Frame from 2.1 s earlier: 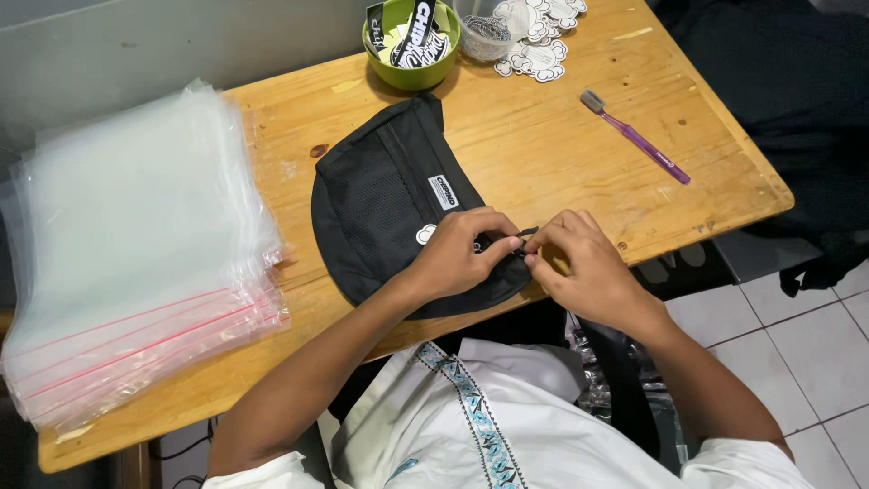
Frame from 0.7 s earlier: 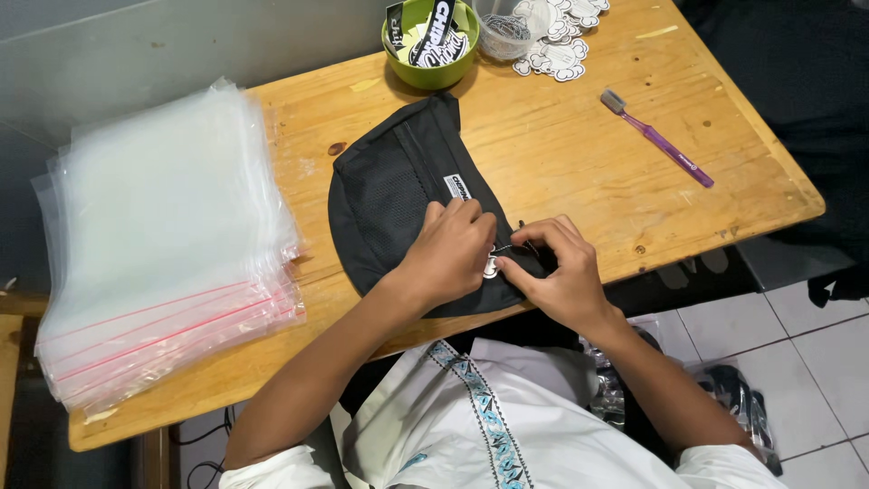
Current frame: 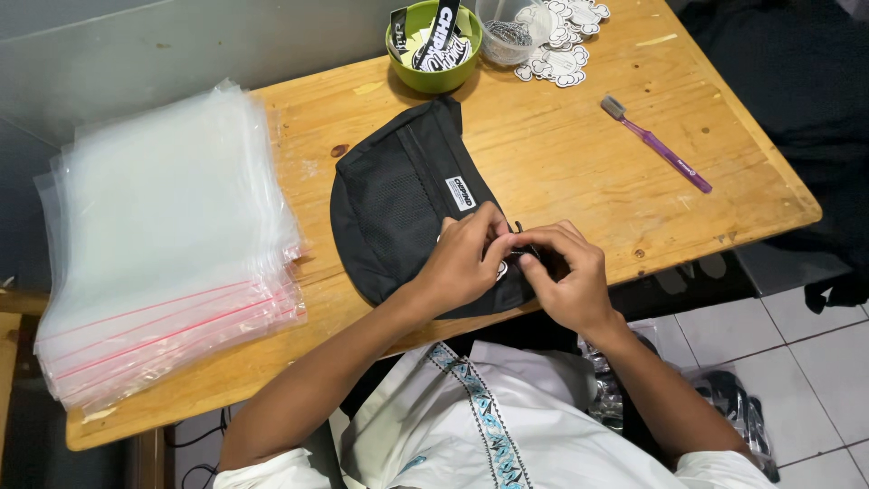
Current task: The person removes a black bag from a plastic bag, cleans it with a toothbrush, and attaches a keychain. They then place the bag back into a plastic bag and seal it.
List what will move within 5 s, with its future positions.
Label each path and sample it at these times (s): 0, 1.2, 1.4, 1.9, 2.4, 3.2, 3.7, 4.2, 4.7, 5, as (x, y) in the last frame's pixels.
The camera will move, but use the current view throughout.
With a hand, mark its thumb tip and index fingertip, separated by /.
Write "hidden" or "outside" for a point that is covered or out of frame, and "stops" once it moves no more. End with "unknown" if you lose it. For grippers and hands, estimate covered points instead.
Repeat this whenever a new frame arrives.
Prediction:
right hand: (520, 251)/(513, 242) (522, 245)/(518, 241) (519, 250)/(517, 242) (517, 253)/(515, 253) (524, 243)/(526, 244) (527, 248)/(527, 248) (523, 246)/(528, 257) (525, 237)/(526, 254) (521, 242)/(524, 246) (516, 241)/(529, 255)

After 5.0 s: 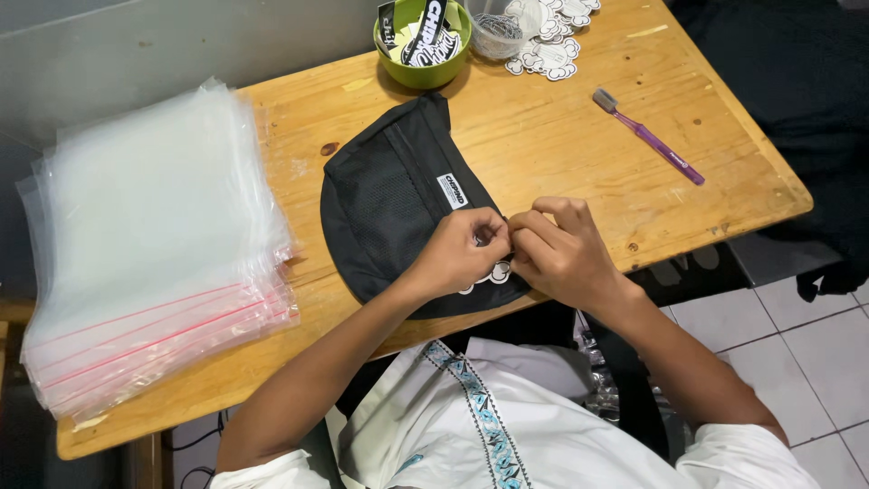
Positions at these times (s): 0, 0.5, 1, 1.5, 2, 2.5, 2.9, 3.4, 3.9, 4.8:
black fabric bag: (401, 201) (398, 200) (399, 200) (398, 200) (401, 203) (384, 214) (494, 222) (657, 165) (692, 151) hidden
skull-and-crossbones tag keychain: (490, 270) (504, 271) (496, 264) (497, 263) (491, 274) (405, 279) (417, 262) (576, 127) (598, 40) (598, 40)
left hand: (509, 240)/(505, 243) (508, 243)/(503, 244) (508, 239)/(504, 240) (503, 239)/(501, 241) (484, 276)/(484, 256) (388, 309)/(408, 283) (400, 254)/(354, 243) (590, 110)/(560, 71) (607, 115)/(594, 75) (181, 292)/(184, 284)
right hand: (510, 238)/(523, 252) (518, 242)/(522, 241) (518, 239)/(519, 239) (525, 241)/(526, 244) (510, 208)/(517, 203) (415, 158)/(412, 123) (569, 204)/(602, 202) (755, 215)/(782, 234) (756, 224)/(768, 259) (237, 290)/(219, 271)

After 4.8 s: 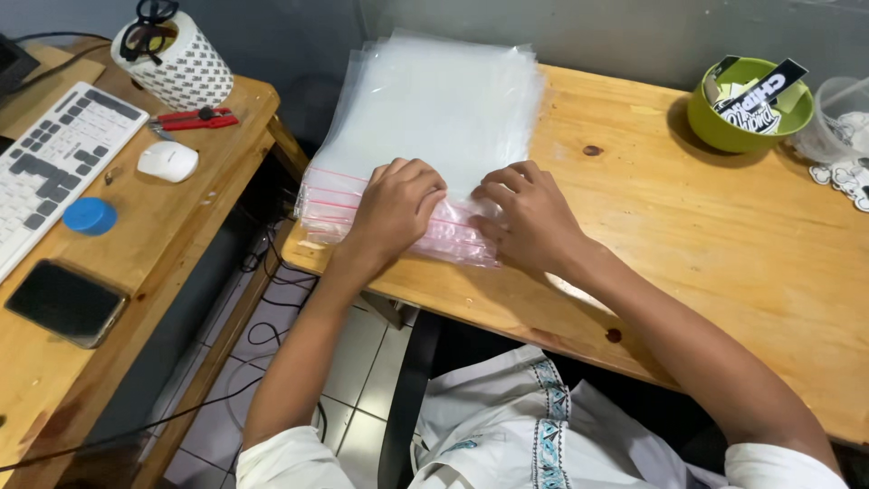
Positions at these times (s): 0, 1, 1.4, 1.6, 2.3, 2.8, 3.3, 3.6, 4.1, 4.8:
clear zip plastic bag: (428, 149) (820, 317) (831, 234) (778, 177) (858, 214) outside (868, 232) outside outside outside
left hand: (442, 196)/(444, 191) (636, 247)/(653, 221) (667, 138)/(696, 126) (681, 123)/(717, 50) (661, 308)/(659, 295) (671, 304)/(681, 284) (596, 291)/(613, 272) (643, 324)/(617, 278) (766, 327)/(734, 298) outside
right hand: (480, 220)/(478, 198) (773, 315)/(801, 287) (864, 179)/outside (833, 131)/outside (714, 326)/(728, 313) (757, 320)/(760, 313) (807, 335)/(816, 317) (788, 353)/(803, 330) outside outside

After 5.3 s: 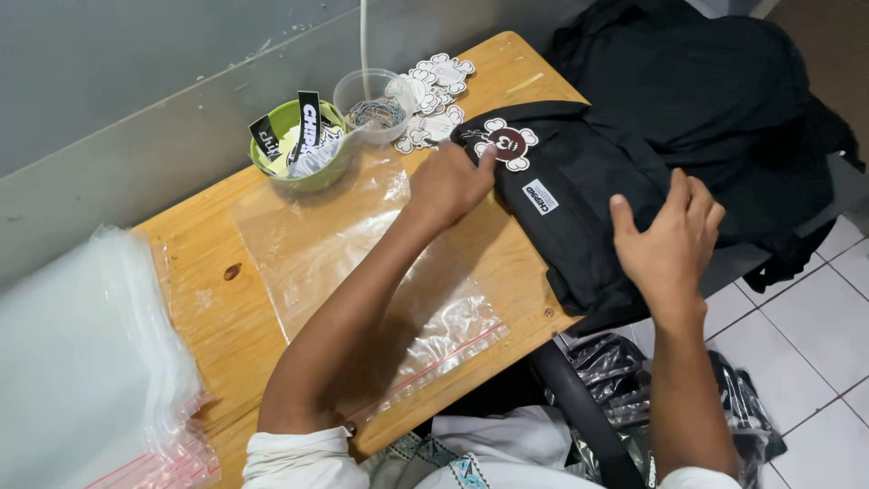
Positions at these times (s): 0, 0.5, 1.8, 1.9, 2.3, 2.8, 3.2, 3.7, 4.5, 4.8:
black fabric bag: (584, 204) (583, 194) (404, 397) (406, 394) (372, 388) (414, 422) (534, 435) (510, 453) (401, 402) (410, 387)
skull-and-crossbones tag keychain: (506, 144) (508, 121) (266, 373) (273, 367) (298, 336) (318, 365) (446, 356) (410, 434) (298, 355) (308, 339)
clear zip plastic bag: (364, 272) (364, 272) (364, 272) (364, 272) (364, 272) (364, 272) (362, 263) (362, 273) (344, 264) (351, 263)
left hand: (492, 147)/(464, 166) (531, 135)/(501, 139) (278, 375)/(302, 368) (288, 367)/(310, 372) (314, 337)/(331, 347) (380, 379)/(402, 364) (378, 408)/(369, 403) (341, 390)/(341, 402) (378, 408)/(348, 385) (385, 428)/(352, 396)
right hand: (619, 201)/(673, 173) (652, 163)/(668, 166) (444, 343)/(435, 301) (438, 343)/(423, 294) (361, 426)/(361, 325) (434, 386)/(414, 350) (519, 406)/(511, 383) (493, 448)/(469, 410) (421, 358)/(452, 289) (463, 355)/(466, 306)

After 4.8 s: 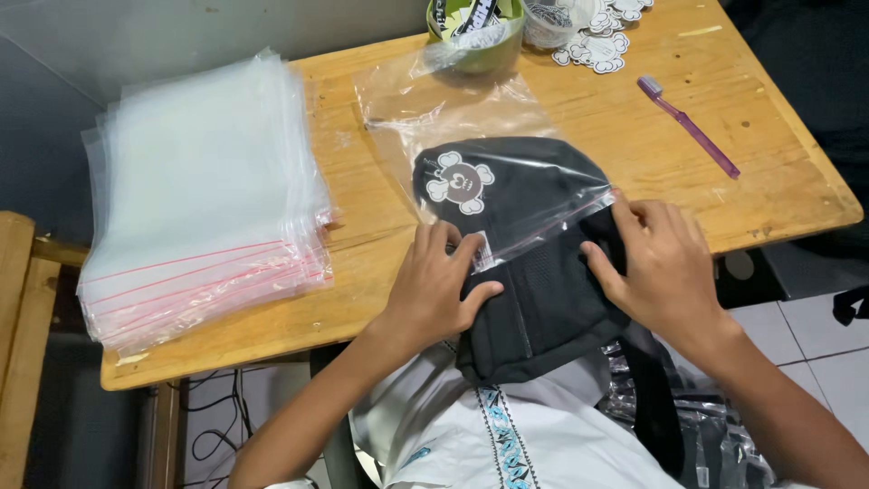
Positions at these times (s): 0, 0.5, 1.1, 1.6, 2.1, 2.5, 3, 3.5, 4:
black fabric bag: (530, 258) (510, 242) (497, 212) (492, 205) (490, 184) (489, 178) stops
skull-and-crossbones tag keychain: (459, 182) (442, 176) (428, 147) (425, 145) (429, 116) stops
clear zip plastic bag: (478, 152) (484, 159) (480, 175) (483, 179) (486, 188) (487, 181) (489, 187) (482, 180) (491, 179)
left hand: (499, 285)/(478, 247) (497, 387)/(476, 253) (482, 323)/(428, 246) (482, 326)/(445, 277) (445, 290)/(431, 291) (444, 298)/(432, 275) (477, 315)/(426, 293) (492, 283)/(483, 225) (486, 207)/(480, 189)
right hand: (591, 243)/(616, 194) (587, 299)/(587, 222) (561, 285)/(569, 209) (555, 286)/(573, 229) (567, 275)/(569, 239) (558, 252)/(562, 231) (578, 289)/(575, 220) (503, 273)/(500, 206) (535, 148)/(533, 138)

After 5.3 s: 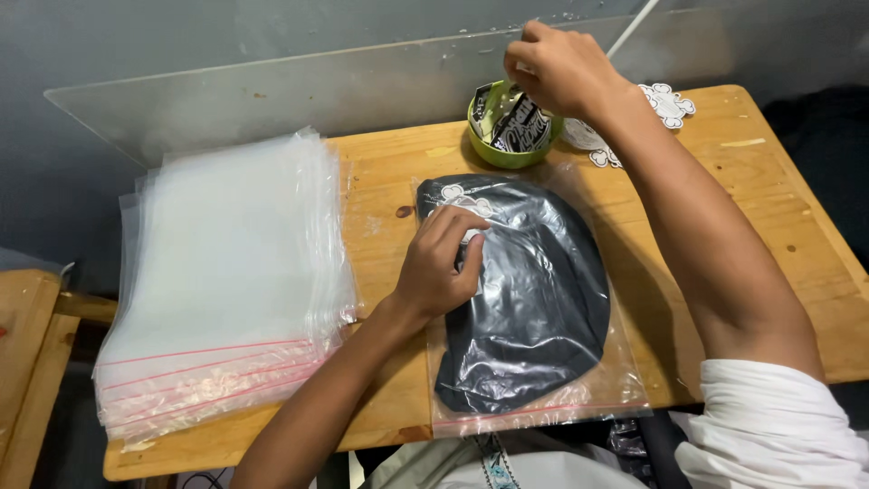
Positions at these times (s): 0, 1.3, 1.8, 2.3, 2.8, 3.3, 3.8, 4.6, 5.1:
clear zip plastic bag: (527, 299) (530, 320) (525, 311) (529, 300) (525, 294) stops
black logo sticker: (523, 68) (518, 326) (507, 276) stops
left hand: (478, 236)/(487, 229) (517, 411)/(515, 409) (502, 436)/(517, 393) (488, 402)/(503, 374) (497, 413)/(534, 370) (505, 411)/(532, 373) stops
right hand: (520, 72)/(517, 71) (519, 422)/(531, 378) (528, 450)/(527, 404) (651, 396)/(663, 406) (652, 386)/(654, 395) (639, 385)/(645, 392) (645, 385)/(657, 391) (629, 389)/(641, 392) (625, 388)/(636, 393)

